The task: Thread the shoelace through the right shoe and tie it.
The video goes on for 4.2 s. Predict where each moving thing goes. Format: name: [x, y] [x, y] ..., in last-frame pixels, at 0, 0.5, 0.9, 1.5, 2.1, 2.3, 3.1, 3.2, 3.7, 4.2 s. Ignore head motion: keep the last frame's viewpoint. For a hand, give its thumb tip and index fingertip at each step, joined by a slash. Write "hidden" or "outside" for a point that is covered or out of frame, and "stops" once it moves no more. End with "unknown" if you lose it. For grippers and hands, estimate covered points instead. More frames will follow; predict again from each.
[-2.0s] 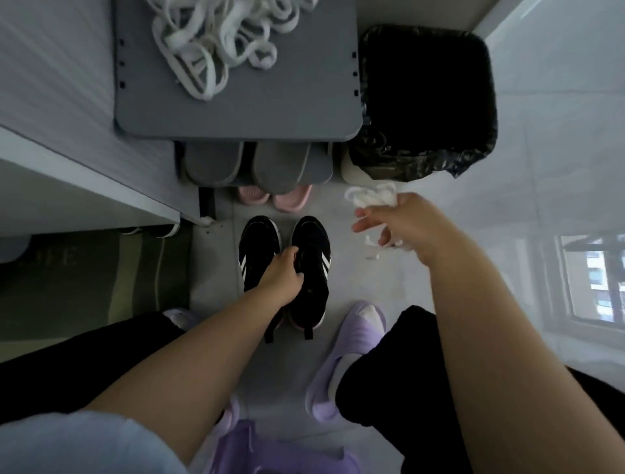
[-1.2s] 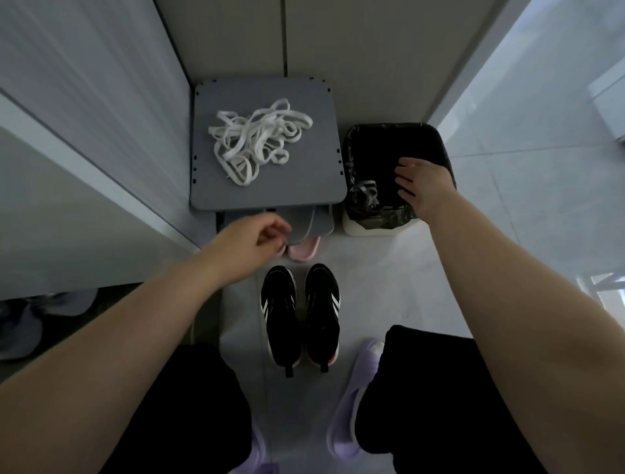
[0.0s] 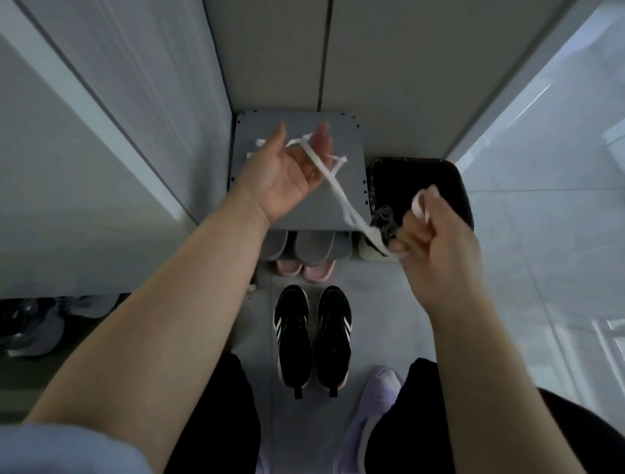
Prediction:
white shoelace: [347, 205] [330, 308] [336, 311] [336, 340] [313, 331] [319, 325] [325, 340] [324, 338] [361, 388] outside
white shoelace: [286, 167] [286, 167] [286, 167] [286, 167] [295, 170] [303, 185] stops
black sneaker with white stripes: [333, 337] [333, 337] [333, 337] [333, 337] [333, 337] [333, 337] [331, 336] [332, 338] [351, 351] [316, 472]
left hand: [282, 123]/[327, 132] [322, 234]/[338, 260] [336, 341]/[343, 340] [347, 398]/[349, 404] [306, 295]/[321, 296] [285, 223]/[305, 223] [286, 318]/[292, 317] [296, 339]/[289, 322] [287, 398]/[286, 401] [237, 451]/[246, 464]
right hand: [422, 192]/[419, 213] [358, 242]/[364, 239] [372, 228]/[364, 247] [312, 337]/[315, 364] [314, 333]/[317, 353] [317, 341]/[316, 361] [345, 340]/[345, 338] [342, 335]/[342, 334] [384, 380]/[409, 390] outside

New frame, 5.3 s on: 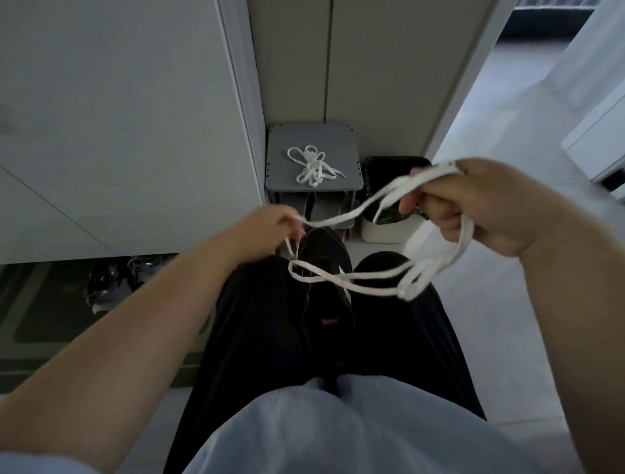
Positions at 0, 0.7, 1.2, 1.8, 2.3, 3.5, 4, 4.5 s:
white shoelace: [405, 274] [367, 281] [361, 284] [340, 276] [329, 243] [342, 244] [335, 241] [322, 238]
left hand: [300, 219]/[305, 237] [311, 220]/[319, 185] [293, 281]/[304, 252] [311, 292]/[311, 289] [297, 271]/[300, 272] [303, 259]/[305, 257] [310, 277]/[316, 254] [302, 274]/[317, 258]
right hand: [408, 176]/[404, 214] [396, 303]/[386, 248] [410, 272]/[388, 267] [356, 267]/[352, 268] [340, 242]/[337, 246] [315, 279]/[328, 261] [344, 275]/[335, 257] [344, 279]/[338, 280]

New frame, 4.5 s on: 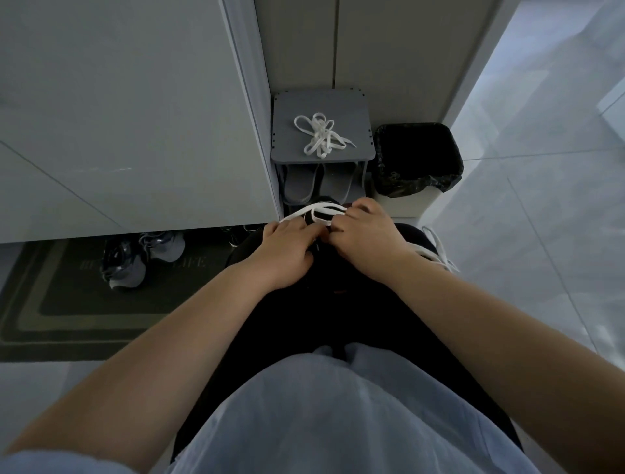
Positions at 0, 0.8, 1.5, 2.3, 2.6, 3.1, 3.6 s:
white shoelace: [330, 210] [326, 209] [345, 214] [371, 231] [334, 213] [344, 232] [339, 230]
left hand: [309, 248]/[326, 232] [312, 247]/[325, 223] [324, 245]/[328, 232] [319, 242]/[326, 226] [325, 241]/[335, 231] [332, 213]/[342, 196] [322, 211]/[339, 202]
right hand: [354, 253]/[347, 254] [333, 227]/[326, 228] [327, 249]/[323, 239] [338, 235]/[330, 237] [333, 247]/[344, 256] [339, 213]/[331, 204] [322, 204]/[319, 203]

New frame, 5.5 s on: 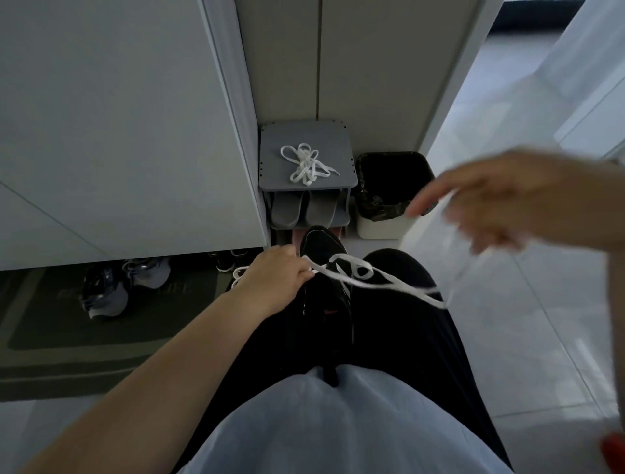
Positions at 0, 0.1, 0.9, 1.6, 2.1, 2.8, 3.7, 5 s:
white shoelace: [376, 279] [378, 282] [375, 270] [345, 277] [348, 279] [326, 254] [304, 287] [320, 283]
left hand: [315, 264]/[307, 270] [316, 269]/[306, 276] [341, 299]/[346, 306] [280, 264]/[270, 272] [332, 291]/[320, 310] [322, 293]/[303, 303] [296, 285]/[289, 293] [318, 318]/[301, 330]

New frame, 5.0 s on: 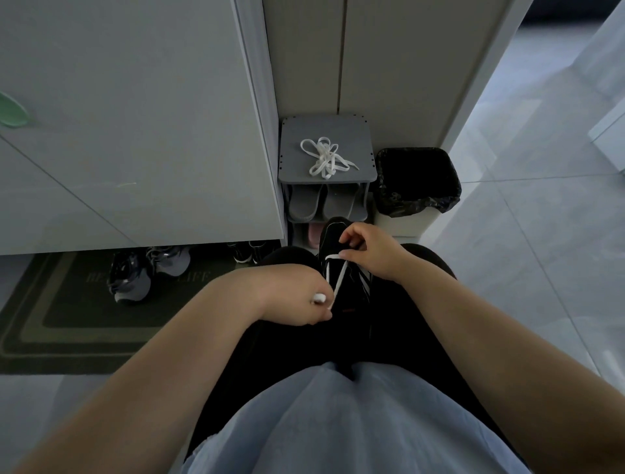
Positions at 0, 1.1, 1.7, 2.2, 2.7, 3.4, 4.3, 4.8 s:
white shoelace: [337, 274] [333, 276] [334, 276] [339, 267] [337, 256] stops
left hand: [335, 307]/[318, 317] [368, 221]/[366, 242] [306, 261]/[324, 258] [338, 292]/[320, 256] [287, 246]/[293, 243] [339, 260]/[337, 250] [341, 259]/[340, 250] [325, 279]/[328, 280]
right hand: [338, 255]/[338, 245] [378, 255]/[377, 227] [391, 279]/[403, 282] [363, 279]/[358, 281] [366, 255]/[363, 259] [355, 252]/[354, 254] [350, 254]/[347, 257] [358, 249]/[358, 251]

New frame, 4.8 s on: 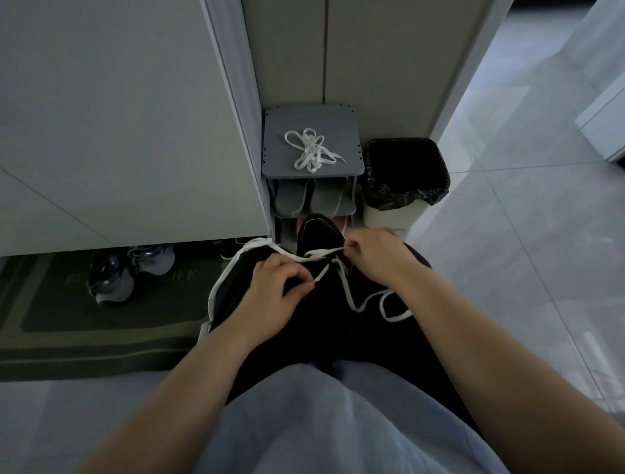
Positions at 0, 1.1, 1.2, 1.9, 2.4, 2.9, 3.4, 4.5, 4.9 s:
white shoelace: [324, 256] [329, 255] [328, 258] [334, 254] [310, 257] [312, 258] [270, 281] [255, 280] [289, 265]
black sneaker with white stripes: [324, 283] [324, 283] [324, 283] [324, 283] [324, 283] [324, 283] [313, 283] [303, 288] [303, 288]
left hand: [309, 281]/[313, 282] [299, 266]/[305, 269] [300, 232]/[312, 250] [319, 262]/[306, 245] [217, 182]/[247, 201] [308, 272]/[297, 272] [250, 267]/[248, 298] [266, 162]/[295, 166] [172, 189]/[191, 194]
right hand: [345, 248]/[345, 249] [415, 180]/[391, 166] [412, 187]/[391, 178] [437, 208]/[424, 185] [368, 242]/[360, 252] [342, 238]/[338, 249] [314, 273]/[312, 245] [280, 225]/[265, 227] [394, 253]/[378, 255]

